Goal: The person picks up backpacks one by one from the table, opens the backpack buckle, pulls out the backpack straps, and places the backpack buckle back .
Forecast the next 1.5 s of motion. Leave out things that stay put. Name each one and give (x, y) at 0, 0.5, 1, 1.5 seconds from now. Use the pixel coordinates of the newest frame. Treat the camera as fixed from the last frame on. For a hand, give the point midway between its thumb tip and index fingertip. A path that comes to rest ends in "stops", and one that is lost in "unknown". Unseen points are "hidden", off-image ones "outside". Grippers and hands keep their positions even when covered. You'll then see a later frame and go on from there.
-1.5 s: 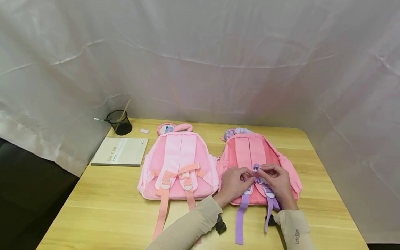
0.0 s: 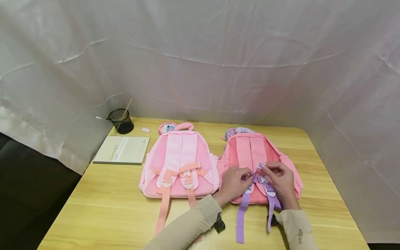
left hand: (254, 177) (251, 181) (250, 185) (250, 185)
right hand: (266, 166) (281, 164) (283, 167) (280, 168)

